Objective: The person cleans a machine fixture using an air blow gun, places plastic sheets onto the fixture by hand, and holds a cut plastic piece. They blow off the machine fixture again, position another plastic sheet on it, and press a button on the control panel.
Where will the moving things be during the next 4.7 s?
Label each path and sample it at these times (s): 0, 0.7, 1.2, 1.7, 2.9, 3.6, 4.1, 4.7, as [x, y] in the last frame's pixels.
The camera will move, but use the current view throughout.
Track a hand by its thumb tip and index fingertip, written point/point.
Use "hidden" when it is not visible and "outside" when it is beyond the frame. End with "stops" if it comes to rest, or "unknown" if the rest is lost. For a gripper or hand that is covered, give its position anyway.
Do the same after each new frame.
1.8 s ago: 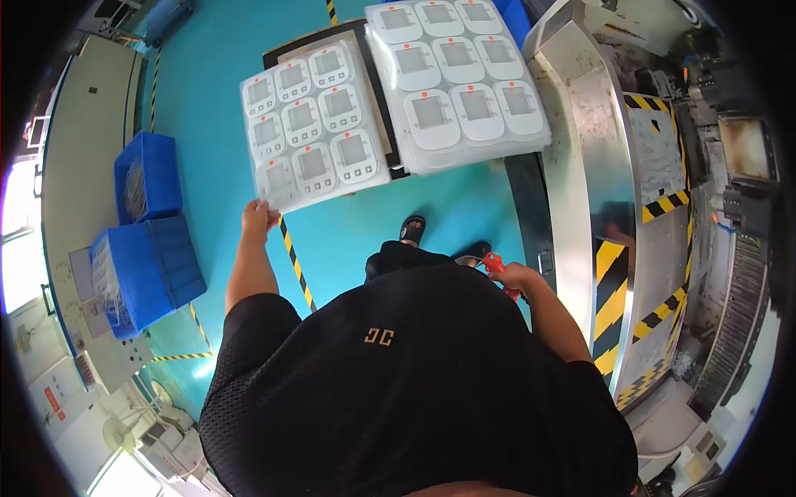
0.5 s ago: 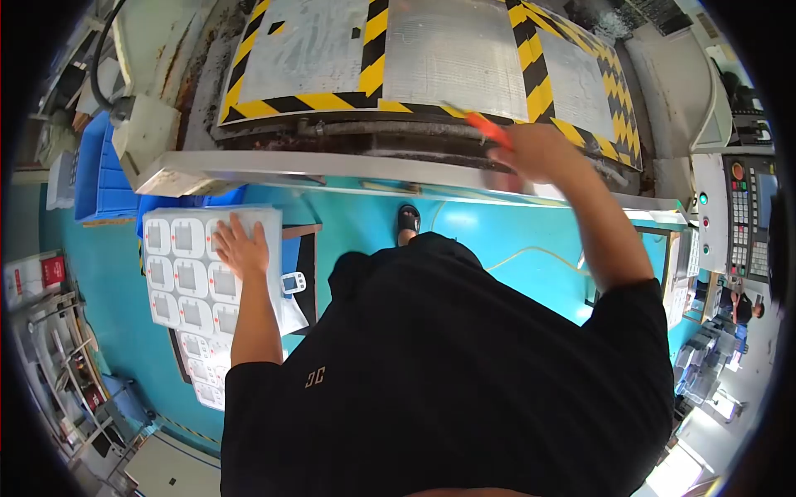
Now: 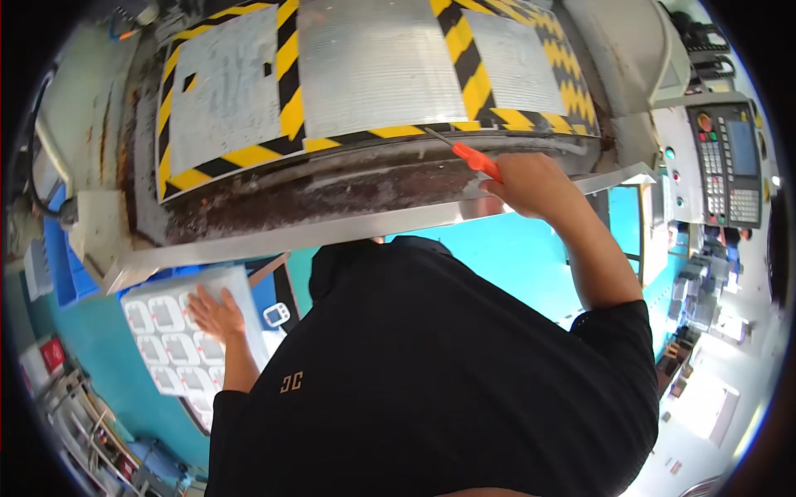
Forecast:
orange air blow gun: [478, 159] [414, 97] [341, 25] [453, 88] [564, 131] [606, 187] stops
clear plastic sheet with nine white panels: [184, 343] [184, 343] [184, 343] [184, 343] [106, 383] [385, 28] [371, 47] [381, 55]
right hand: [487, 187]/[508, 182] [423, 112]/[440, 107] [338, 45]/[360, 48] [449, 109]/[468, 111] [566, 142]/[572, 137] [461, 65]/[440, 57] [446, 80]/[445, 74] [451, 81]/[452, 77]

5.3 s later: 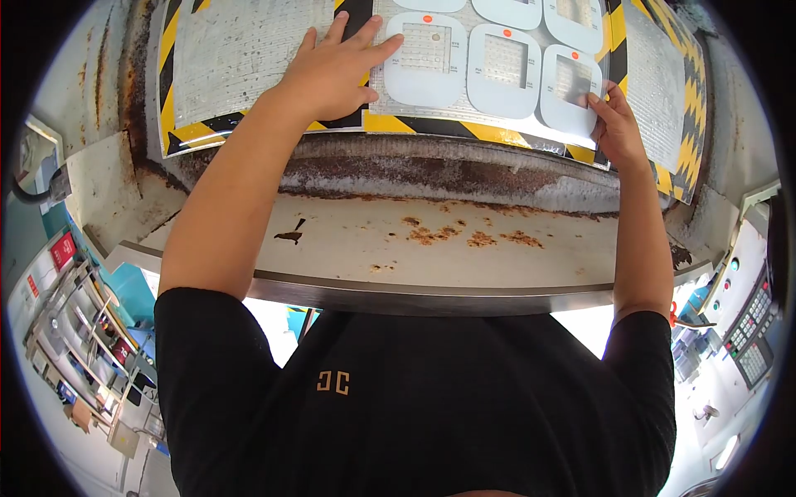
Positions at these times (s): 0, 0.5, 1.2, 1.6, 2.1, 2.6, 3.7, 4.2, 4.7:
clear plastic sheet with nine white panels: [505, 6] [505, 4] [506, 5] [506, 5] [505, 4] outside outside stops

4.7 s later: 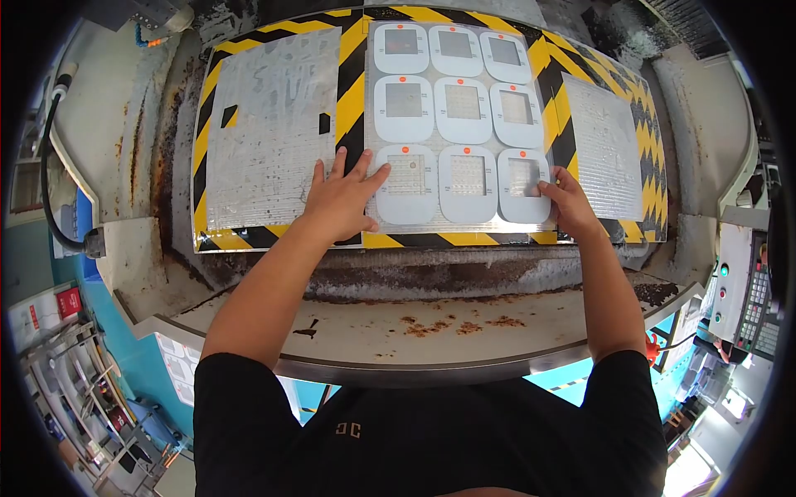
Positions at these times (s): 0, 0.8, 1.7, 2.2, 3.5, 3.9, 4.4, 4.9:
right hand: [542, 182]/[542, 175] [526, 197]/[552, 161] [525, 201]/[552, 162] [526, 200]/[552, 162] [528, 201]/[553, 160] [530, 201]/[556, 156] [637, 305]/[646, 306] [742, 358]/[736, 360]

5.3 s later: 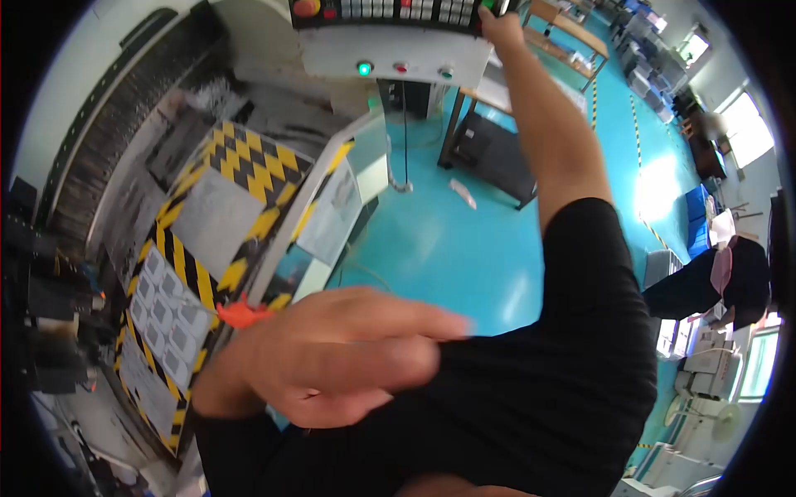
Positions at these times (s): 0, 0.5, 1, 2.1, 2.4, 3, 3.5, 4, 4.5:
left hand: [379, 392]/[427, 358] [568, 262]/[640, 204] [608, 135]/[647, 113] [498, 182]/[490, 182] [498, 149]/[493, 153] [503, 184]/[499, 189] [562, 167]/[557, 169] [583, 154]/[580, 157] [601, 135]/[597, 138]
right hand: [480, 12]/[500, 16] [495, 373]/[505, 378] [506, 298]/[510, 304] [589, 249]/[587, 257] [586, 209]/[587, 215] [597, 208]/[596, 213] [611, 273]/[608, 279] [629, 228]/[626, 235] [630, 218]/[629, 225]

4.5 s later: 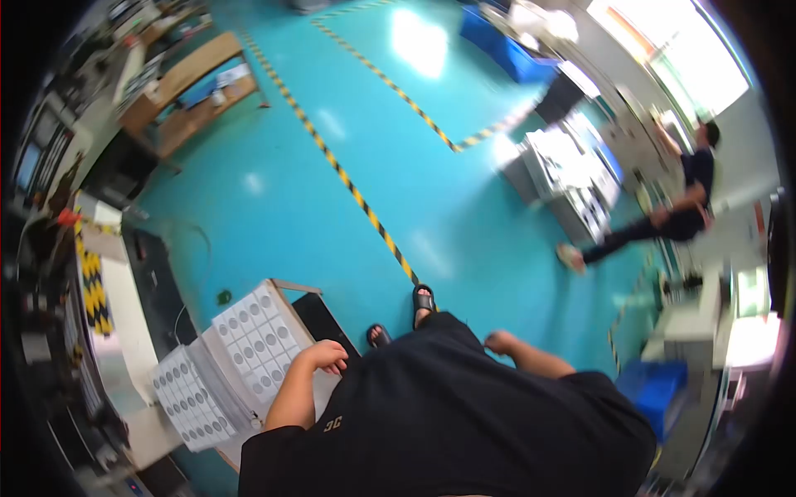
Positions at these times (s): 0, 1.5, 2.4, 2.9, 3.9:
left hand: [346, 355]/[347, 359] [210, 237]/[213, 241] [217, 263]/[224, 263] [241, 235]/[251, 224] [258, 224]/[264, 219]
right hand: [481, 344]/[485, 344] [258, 130]/[260, 132] [166, 182]/[167, 190] [133, 228]/[134, 234] [143, 231]/[146, 241]

